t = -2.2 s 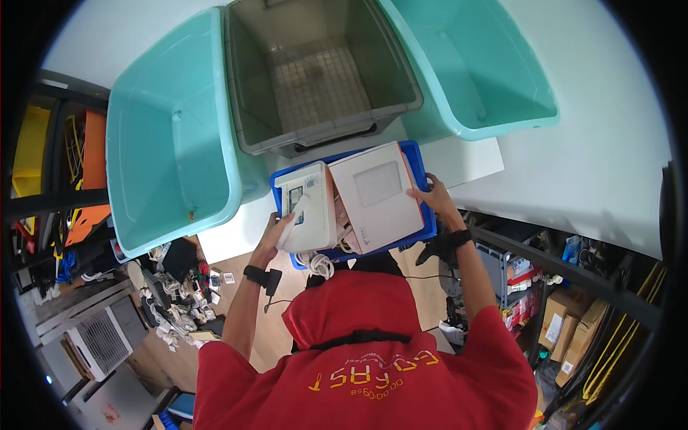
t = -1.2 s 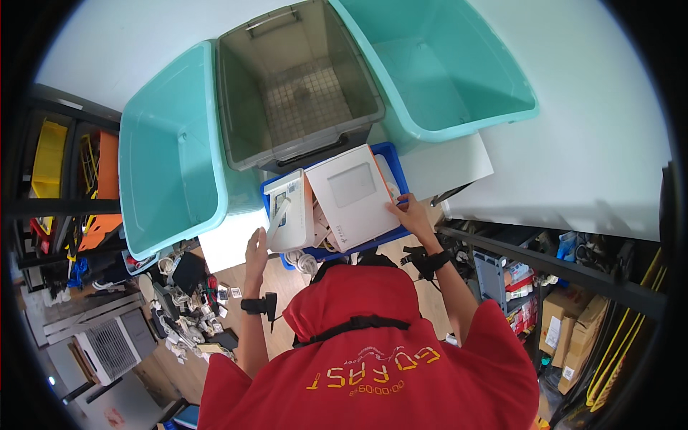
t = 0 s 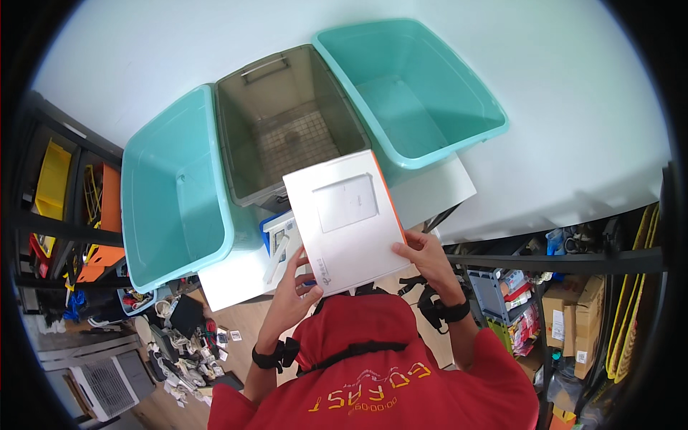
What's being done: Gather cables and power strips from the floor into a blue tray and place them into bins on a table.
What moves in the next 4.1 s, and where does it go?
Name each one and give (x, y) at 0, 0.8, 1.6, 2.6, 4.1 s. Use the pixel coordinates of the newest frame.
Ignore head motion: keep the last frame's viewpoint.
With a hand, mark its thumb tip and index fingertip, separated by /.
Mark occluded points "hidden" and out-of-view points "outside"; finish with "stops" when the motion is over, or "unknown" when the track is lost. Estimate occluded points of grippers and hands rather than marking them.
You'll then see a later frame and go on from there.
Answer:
white product box with orange sides: (347, 223) (275, 223) (329, 245) (427, 95) (406, 143)
left hand: (323, 283)/(301, 248) (214, 253)/(215, 226) (269, 255)/(265, 227) (375, 188)/(370, 173) (356, 238)/(349, 233)
right hand: (393, 246)/(390, 236) (370, 229)/(371, 202) (396, 235)/(393, 219) (464, 100)/(464, 107) (395, 113)/(397, 121)

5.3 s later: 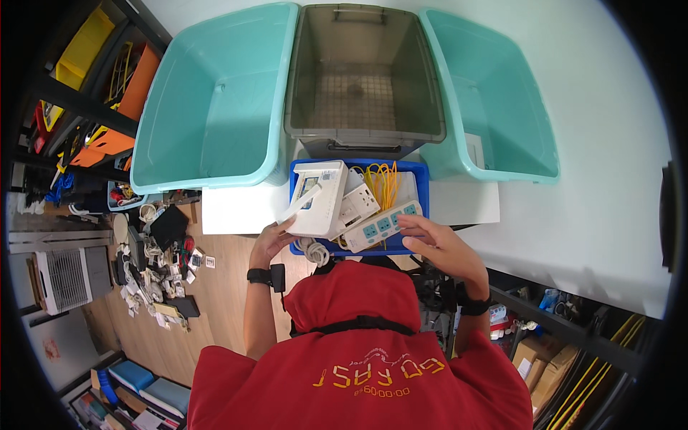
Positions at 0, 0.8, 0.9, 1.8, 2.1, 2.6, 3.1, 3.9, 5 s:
white router with antennas: (316, 199) (330, 223) (341, 222) (384, 210) (428, 185) (536, 114) (494, 112) (440, 107) (462, 111)
left hand: (293, 217)/(294, 217) (301, 253)/(296, 232) (304, 259)/(298, 230) (348, 238)/(310, 170) (398, 207)/(356, 165) (488, 132)/(456, 95) (486, 145)/(470, 127) (476, 160)/(466, 138) (477, 161)/(470, 140)
right hand: (407, 242)/(400, 220) (374, 208)/(379, 200) (374, 206)/(379, 193) (416, 241)/(430, 205) (446, 227)/(462, 201) (546, 141)/(541, 130) (506, 108)/(501, 114) (451, 106)/(446, 115) (451, 151)/(434, 154)

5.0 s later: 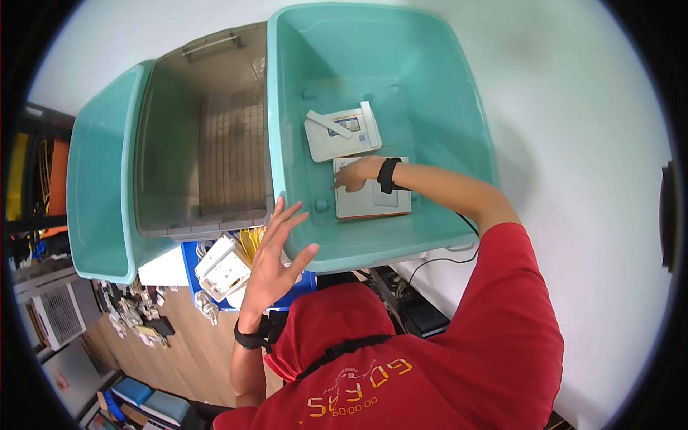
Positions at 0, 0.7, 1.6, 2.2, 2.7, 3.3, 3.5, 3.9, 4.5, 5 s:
white plastic socket mounting box: (226, 274) (226, 274) (226, 274) (227, 274) (204, 299) (202, 359) (198, 359) (209, 325) (111, 305) (94, 270)
left hand: (314, 248)/(307, 216) (284, 246)/(281, 219) (210, 295)/(198, 281) (226, 292)/(207, 267) (203, 325)/(187, 294) (189, 353)/(197, 335) (185, 356)/(193, 337) (198, 347)/(195, 324) (125, 336)/(119, 313) (101, 302)/(98, 286)
right hand: (350, 184)/(333, 187) (407, 148)/(394, 120) (279, 287)/(293, 265) (249, 294)/(261, 274) (231, 314)/(243, 270) (198, 380)/(184, 300) (195, 386)/(167, 299) (231, 339)/(234, 286) (242, 315)/(239, 297) (225, 292)/(226, 281)

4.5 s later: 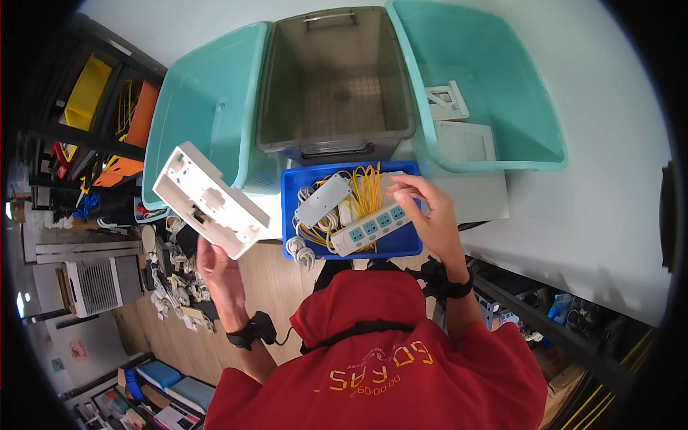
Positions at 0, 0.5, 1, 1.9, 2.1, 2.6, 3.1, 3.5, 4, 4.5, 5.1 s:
white plastic socket mounting box: (211, 201) (187, 178) (217, 152) (256, 181) (250, 167) (249, 160) stops
white power strip with coiled cord: (323, 201) (323, 201) (323, 201) (323, 201) (323, 201) (323, 201) (323, 201) (331, 198) (325, 194) (239, 214) (288, 174)
left hand: (216, 242)/(211, 221) (185, 212)/(184, 200) (204, 171)/(208, 165) (199, 185)/(199, 176) (200, 184)/(200, 176) (198, 183)/(200, 176) (285, 223)/(286, 212) (331, 222)/(319, 191) (322, 219)/(306, 185) (292, 239)/(248, 185) (256, 205)/(282, 182)
right hand: (396, 197)/(394, 182) (365, 192)/(363, 187) (210, 193)/(210, 179) (249, 185)/(261, 183) (244, 189)/(254, 191) (211, 150)/(219, 141) (362, 215)/(369, 208) (363, 245)/(369, 236) (369, 251)/(374, 241) (338, 249)/(344, 218) (349, 220)/(351, 191)

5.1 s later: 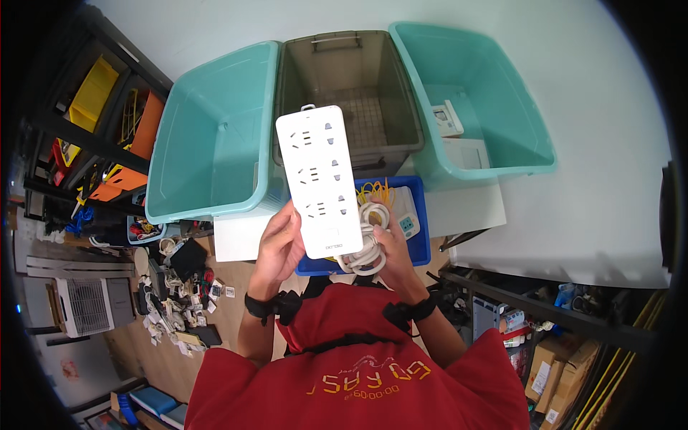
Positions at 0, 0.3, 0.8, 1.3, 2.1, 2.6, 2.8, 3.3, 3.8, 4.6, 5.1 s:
white power strip with coiled cord: (319, 181) (296, 189) (204, 192) (183, 163) (230, 197) (259, 177) (228, 182) stops
white power strip with teal sockets: (404, 226) (404, 226) (404, 226) (404, 226) (404, 226) (404, 226) (404, 226) (404, 226) (404, 226) (382, 244) (392, 215)
left hand: (289, 210)/(313, 189) (271, 203)/(287, 190) (222, 244)/(224, 193) (188, 169)/(197, 172) (191, 204)/(198, 193) (200, 212)/(205, 203) (200, 209)/(207, 199) (211, 197)/(216, 186) (351, 244)/(347, 227) (366, 256)/(361, 238) (362, 247)/(367, 224)
right hand: (376, 225)/(372, 200) (344, 229)/(351, 201) (248, 222)/(269, 181) (190, 165)/(213, 141) (219, 187)/(237, 169) (267, 200)/(270, 200) (255, 197)/(258, 196) (218, 149)/(228, 137) (423, 222)/(431, 213) (414, 259)/(418, 256) (409, 248)/(401, 250)

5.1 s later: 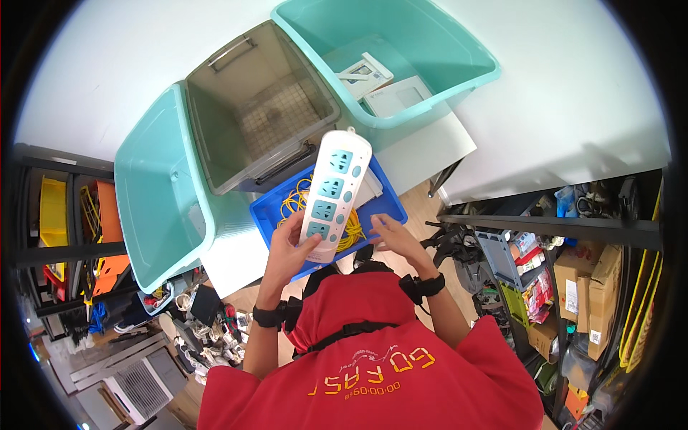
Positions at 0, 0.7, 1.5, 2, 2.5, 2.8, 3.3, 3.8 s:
white power strip with teal sockets: (334, 196) (240, 190) (273, 225) (184, 252) (119, 243) (140, 245) (147, 259) (154, 258)
left hand: (319, 239)/(315, 215) (245, 257)/(253, 220) (273, 261)/(275, 242) (224, 283)/(230, 261) (150, 249)/(158, 240) (164, 244)/(167, 249) (159, 243)/(170, 254) (172, 254)/(175, 258)
right hand: (373, 217)/(371, 220) (349, 222)/(331, 237) (329, 239)/(325, 216) (265, 249)/(275, 228) (140, 227)/(163, 214) (156, 235)/(173, 225) (150, 237)/(165, 225) (156, 240)/(166, 223)

